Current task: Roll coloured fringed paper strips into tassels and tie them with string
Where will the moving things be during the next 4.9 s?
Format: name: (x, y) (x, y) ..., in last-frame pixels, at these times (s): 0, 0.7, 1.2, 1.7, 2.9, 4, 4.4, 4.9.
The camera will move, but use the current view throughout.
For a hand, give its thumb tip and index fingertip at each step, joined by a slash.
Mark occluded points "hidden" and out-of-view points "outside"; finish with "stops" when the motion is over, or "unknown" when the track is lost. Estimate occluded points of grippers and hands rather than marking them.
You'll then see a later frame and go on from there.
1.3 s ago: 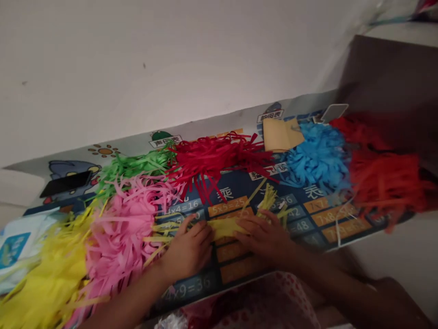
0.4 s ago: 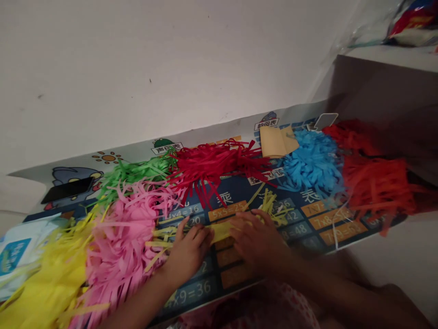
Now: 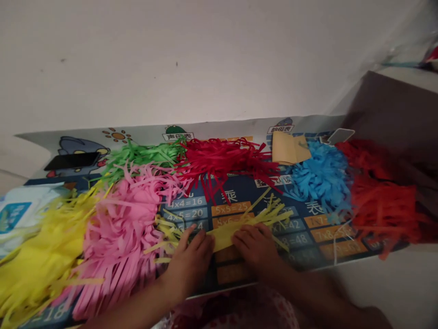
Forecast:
yellow fringed paper strip: (223, 237) (222, 234) (226, 231) (222, 229) (224, 226) (221, 227) (225, 239) (238, 272)
left hand: (207, 251)/(215, 241) (204, 235)/(201, 246) (206, 239)/(213, 237) (214, 234)/(218, 235) (215, 234)/(219, 233) (212, 238)/(220, 235) (215, 237)/(227, 235) (229, 261)/(233, 258)
right hand: (236, 242)/(232, 240) (238, 221)/(240, 227) (239, 226)/(238, 226) (231, 227)/(229, 226) (232, 223)/(235, 224) (231, 226)/(234, 227) (230, 237)/(231, 236) (234, 263)/(239, 262)

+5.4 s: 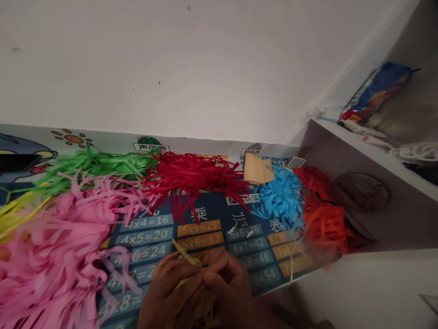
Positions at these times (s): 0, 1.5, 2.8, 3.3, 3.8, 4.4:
yellow fringed paper strip: (201, 279) (184, 288) (196, 300) (207, 310) (223, 294) (208, 301)
left hand: (198, 284)/(208, 277) (188, 272)/(191, 275) (189, 303)/(196, 307) (204, 312)/(205, 312) (227, 298)/(226, 304) (210, 307)/(207, 319)
right hand: (204, 278)/(211, 283) (198, 273)/(199, 263) (202, 297)/(204, 305) (233, 273)/(235, 269) (274, 265)/(270, 271) (239, 227)/(238, 230)

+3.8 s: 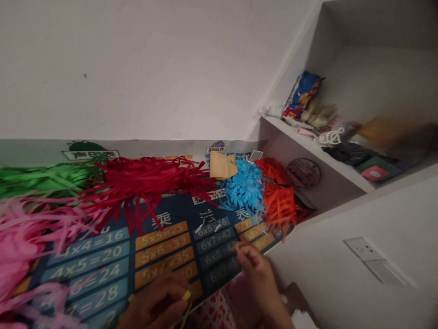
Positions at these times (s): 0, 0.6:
yellow fringed paper strip: (185, 297) (171, 310)
left hand: (189, 299)/(190, 305) (173, 315)/(171, 328)
right hand: (237, 252)/(235, 259) (198, 226)/(199, 228)

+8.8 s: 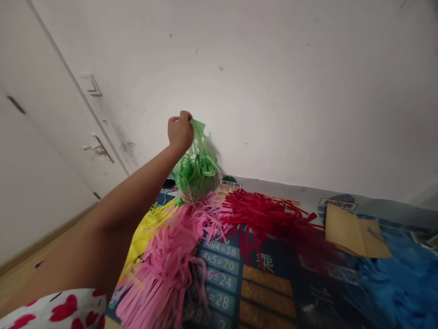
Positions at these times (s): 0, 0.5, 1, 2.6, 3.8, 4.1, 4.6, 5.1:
light green fringed paper strip: (196, 142) (199, 130) (222, 182) (242, 290) (271, 313) (258, 311) (260, 308) (268, 315)
left hand: (189, 127)/(193, 122) (187, 109)/(195, 103) (216, 177)/(223, 170) (223, 308)/(241, 297) outside/(274, 327) (214, 300)/(231, 290) (216, 294)/(229, 291) outside/(262, 327)

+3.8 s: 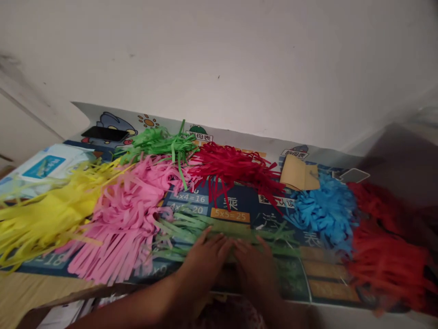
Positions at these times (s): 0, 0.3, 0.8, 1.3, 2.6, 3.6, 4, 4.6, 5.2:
light green fringed paper strip: (231, 239) (222, 241) (223, 238) (229, 241) (238, 233) (229, 225) stops
left hand: (224, 268)/(233, 247) (180, 243)/(197, 232) (183, 238)/(196, 233) (219, 252)/(224, 249) (216, 232)/(220, 235) (217, 219)/(212, 227) (215, 218)/(211, 223) (222, 224)/(225, 224) (217, 219)/(214, 222)
right hand: (241, 258)/(229, 253) (244, 258)/(235, 254) (243, 254)/(236, 252) (248, 255)/(238, 253) (260, 234)/(254, 227) (244, 226)/(248, 231) (244, 224)/(248, 228) (241, 225)/(240, 224) (244, 224)/(247, 227)

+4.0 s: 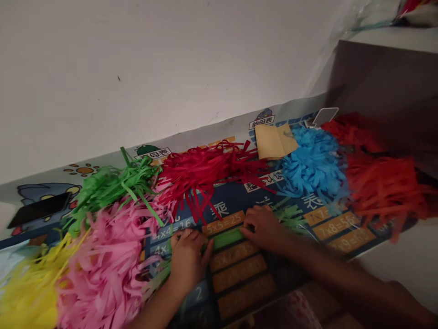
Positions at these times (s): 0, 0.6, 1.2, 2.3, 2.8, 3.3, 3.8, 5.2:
light green fringed paper strip: (227, 238) (228, 235) (226, 235) (225, 238) (225, 236) (226, 231) outside (220, 285)
left hand: (209, 239)/(207, 246) (217, 244)/(221, 241) (211, 240)/(209, 245) (214, 245)/(220, 243) (212, 240)/(211, 245) (218, 240)/(224, 239) (214, 315)/(229, 297) (211, 265)/(219, 271)
right hand: (242, 227)/(248, 229) (238, 233)/(237, 232) (242, 228)/(246, 229) (234, 235)/(234, 235) (238, 226)/(241, 227) (232, 231)/(236, 233) (226, 314)/(229, 304) (256, 173)/(259, 174)

